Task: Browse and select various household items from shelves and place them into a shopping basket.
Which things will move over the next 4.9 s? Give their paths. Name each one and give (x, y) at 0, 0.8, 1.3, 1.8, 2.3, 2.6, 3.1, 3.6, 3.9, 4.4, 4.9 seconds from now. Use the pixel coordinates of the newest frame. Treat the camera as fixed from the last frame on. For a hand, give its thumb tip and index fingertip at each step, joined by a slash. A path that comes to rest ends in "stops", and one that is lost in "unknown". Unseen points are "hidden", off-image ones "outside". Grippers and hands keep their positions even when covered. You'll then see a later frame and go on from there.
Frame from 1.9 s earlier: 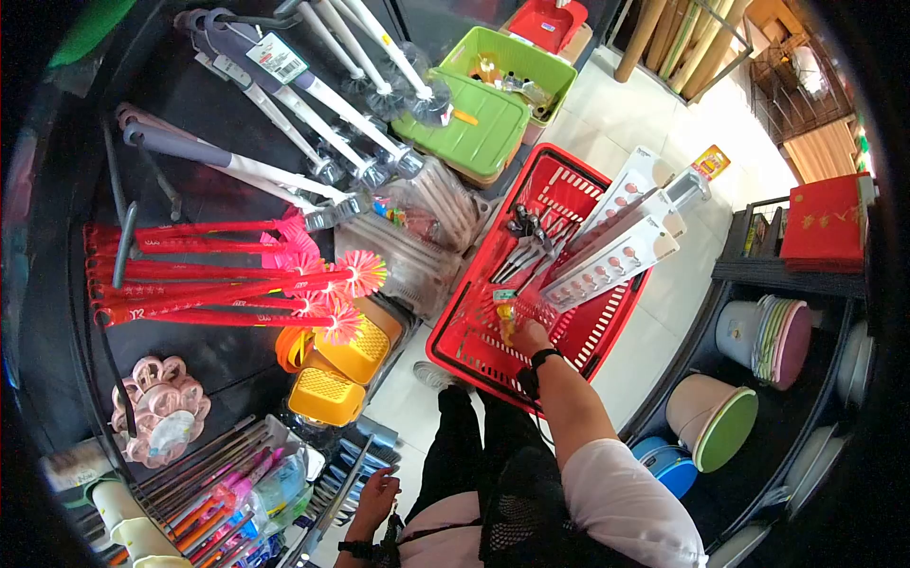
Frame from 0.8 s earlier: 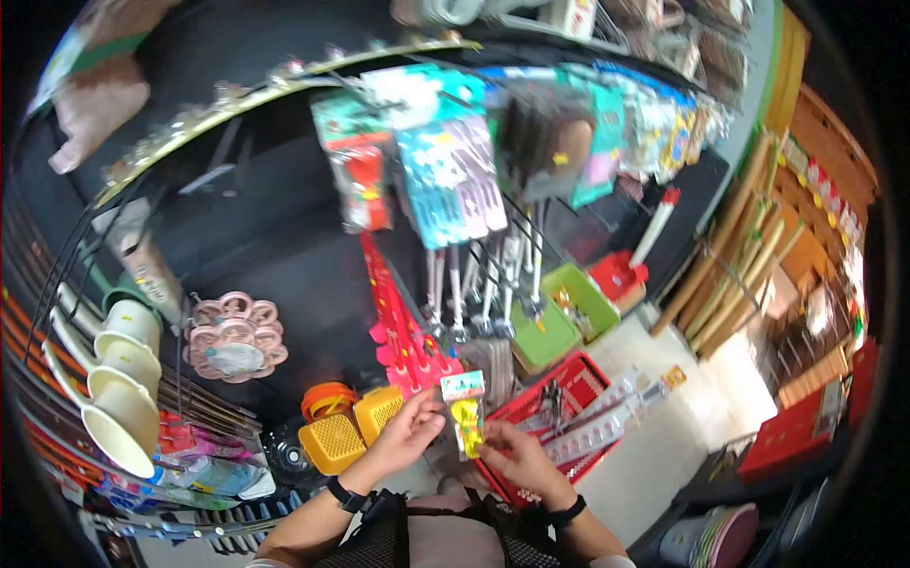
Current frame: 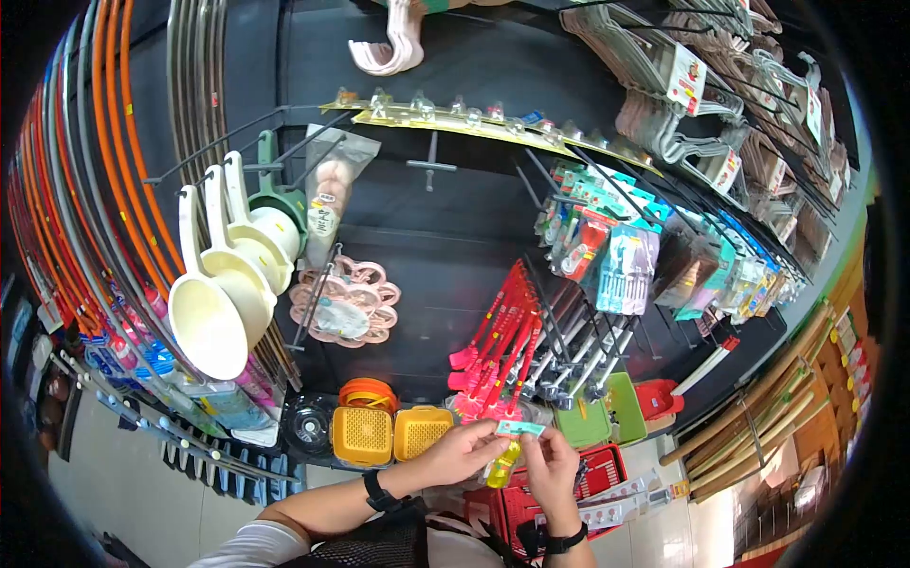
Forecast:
yellow clothesline packet: (508, 454) (596, 275) (595, 255) (596, 254) (592, 257) (585, 241) stops
pink hook strip on white card: (609, 511) (609, 511) (609, 511) (609, 511) (609, 511) (609, 511) (609, 511) (609, 511) (581, 499) (594, 493) (619, 485)
left hand: (502, 446)/(514, 435) (627, 245)/(626, 241) (623, 218)/(620, 217) (627, 210)/(623, 200) (615, 229)/(610, 205) (568, 288)/(563, 242) (442, 453)/(447, 439) (395, 491)/(393, 481) (418, 503)/(413, 494) (425, 510)/(423, 502) (463, 497)/(463, 486)
right hand: (524, 440)/(530, 430) (643, 246)/(636, 250) (639, 223)/(635, 232) (635, 221)/(630, 228) (628, 229)/(623, 236) (643, 311)/(633, 308) (566, 509)/(561, 511) (599, 509)/(598, 509) (619, 495)/(623, 498) (617, 492)/(614, 498) (641, 491)/(638, 488)

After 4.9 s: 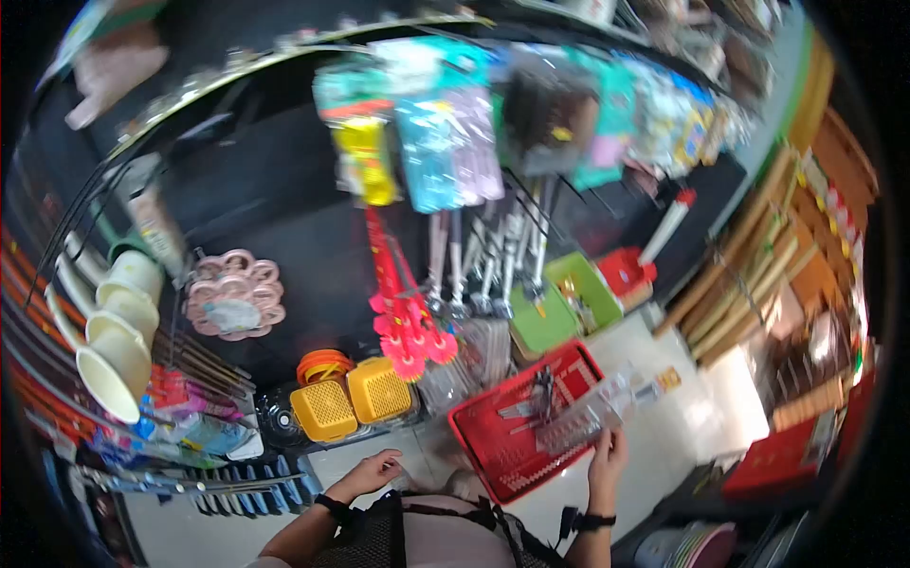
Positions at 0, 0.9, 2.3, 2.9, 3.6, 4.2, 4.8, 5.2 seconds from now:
pink hook strip on white card: (584, 416) (322, 358) (269, 207) (287, 160) (293, 170) stops
white hook strip on white card: hidden hidden (578, 418) (578, 418) (578, 418) (578, 418) (594, 405) (592, 411)
left hand: (398, 468)/(397, 454) (265, 398)/(278, 382) (237, 225)/(246, 214) (265, 163)/(271, 154) (337, 342)/(332, 318) (356, 436)/(354, 418) (383, 460)/(380, 442) (391, 448)/(393, 433)
right hand: (606, 431)/(603, 425) (259, 354)/(270, 339) (257, 266)/(268, 236) (493, 384)/(493, 373) (502, 462)/(504, 457) (603, 415)/(608, 415) (607, 408)/(607, 413) (600, 421)/(600, 426)

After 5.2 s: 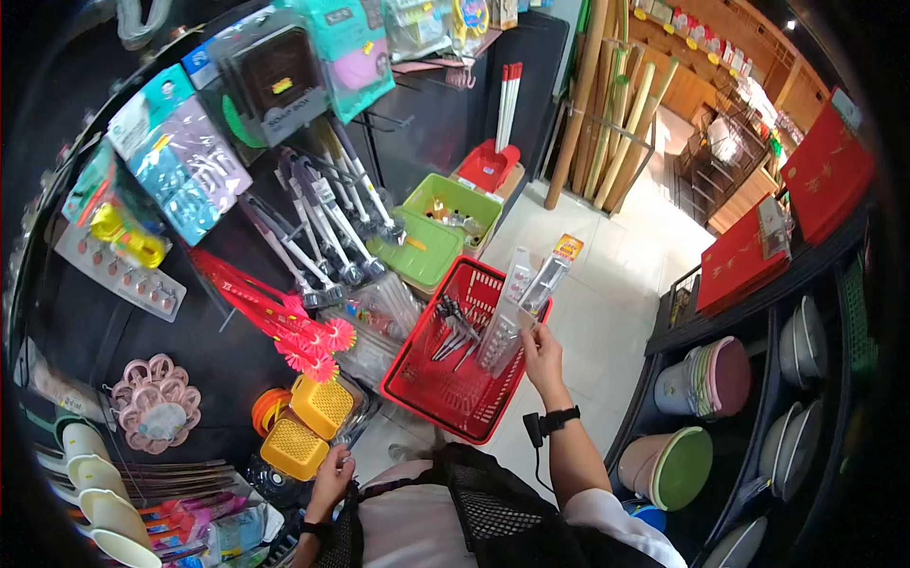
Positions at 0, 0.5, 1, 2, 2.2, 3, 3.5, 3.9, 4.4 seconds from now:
white hook strip on white card: (508, 331) (316, 481) (166, 441) (131, 355) (126, 322) (122, 265) (125, 269) stops
left hand: (352, 459)/(346, 444) (290, 478)/(284, 449) (154, 464)/(154, 442) (93, 392)/(96, 371) (84, 363)/(90, 349) (82, 295)/(88, 285) (95, 313)/(84, 297) (245, 395)/(231, 381) (335, 444)/(322, 428)
right hand: (526, 334)/(529, 338) (335, 456)/(337, 438) (114, 439)/(113, 412) (62, 341)/(66, 313) (74, 375)/(65, 336) (367, 431)/(367, 416) (435, 394)/(432, 384) (504, 333)/(503, 328) (548, 285)/(566, 276)

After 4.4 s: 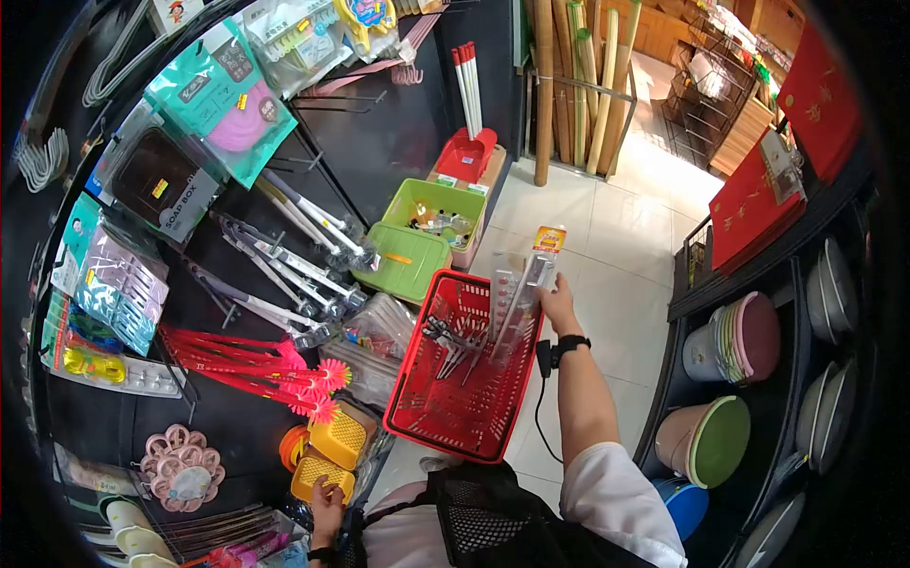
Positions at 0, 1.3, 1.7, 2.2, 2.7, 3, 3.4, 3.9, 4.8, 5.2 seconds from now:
metal hook strip pack with orange header: (523, 295) (463, 397) (268, 532) (156, 499) (142, 493) (144, 484) (135, 452) (138, 419) (127, 402) (132, 408)
left hand: (338, 491)/(326, 477) (330, 484)/(321, 467) (289, 523)/(280, 497) (203, 539)/(180, 511) (177, 526)/(163, 501) (175, 515)/(165, 495) (152, 474)/(148, 460) (145, 461)/(143, 448) (113, 432)/(106, 420) (99, 413)/(95, 402)
right hand: (537, 288)/(558, 272) (450, 412)/(478, 382) (265, 564)/(248, 528) (149, 543)/(127, 510) (118, 525)/(101, 493) (114, 514)/(100, 482) (99, 480)/(88, 442) (125, 514)/(111, 486) (387, 471)/(392, 472) (392, 468)/(401, 464)

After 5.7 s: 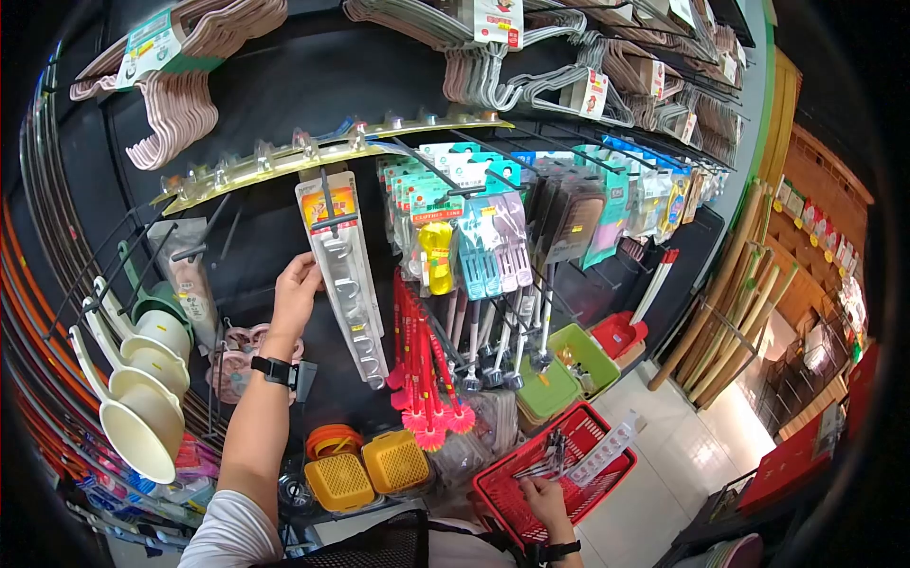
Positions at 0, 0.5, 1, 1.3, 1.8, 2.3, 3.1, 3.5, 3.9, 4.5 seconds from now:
pink hook strip on white card: (603, 453) (603, 453) (603, 453) (631, 406) (620, 415) (626, 429) (406, 446) (352, 379) (346, 362) (345, 321)
left hand: (321, 266)/(325, 257) (319, 292)/(306, 271) (389, 461)/(381, 442) (403, 492)/(396, 473) (417, 506)/(414, 487) (437, 491)/(435, 477) (391, 451)/(394, 429) (326, 391)/(338, 375) (315, 377)/(328, 362) (310, 333)/(316, 322)
right hand: (524, 481)/(524, 485) (529, 482)/(529, 483) (608, 436)/(604, 440) (629, 416)/(637, 412) (619, 420)/(618, 422) (634, 438)/(634, 448) (430, 414)/(433, 402) (361, 316)/(363, 312) (346, 290)/(349, 295) (337, 273)/(348, 260)

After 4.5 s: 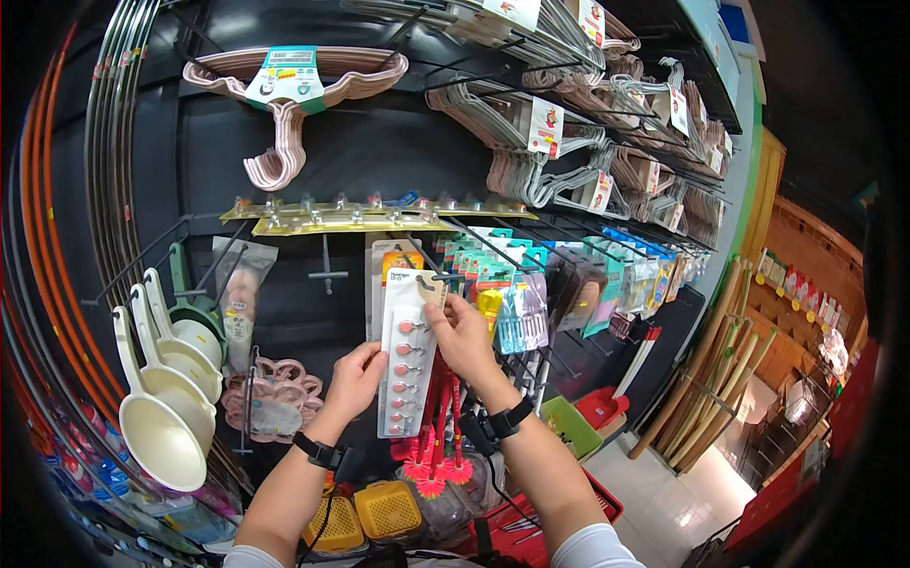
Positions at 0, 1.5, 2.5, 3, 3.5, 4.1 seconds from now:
metal squeegee: (539, 512) (539, 512) (543, 509) (554, 500) (451, 497) (344, 386)
left hand: (384, 357)/(386, 349) (420, 520)/(418, 516) (439, 547)/(435, 540) (466, 510)/(466, 501) (452, 512)/(451, 488) (340, 424)/(333, 411)
right hand: (428, 308)/(429, 301) (555, 501)/(557, 501) (566, 489)/(570, 489) (577, 481)/(585, 472) (450, 493)/(465, 486) (331, 410)/(339, 386)

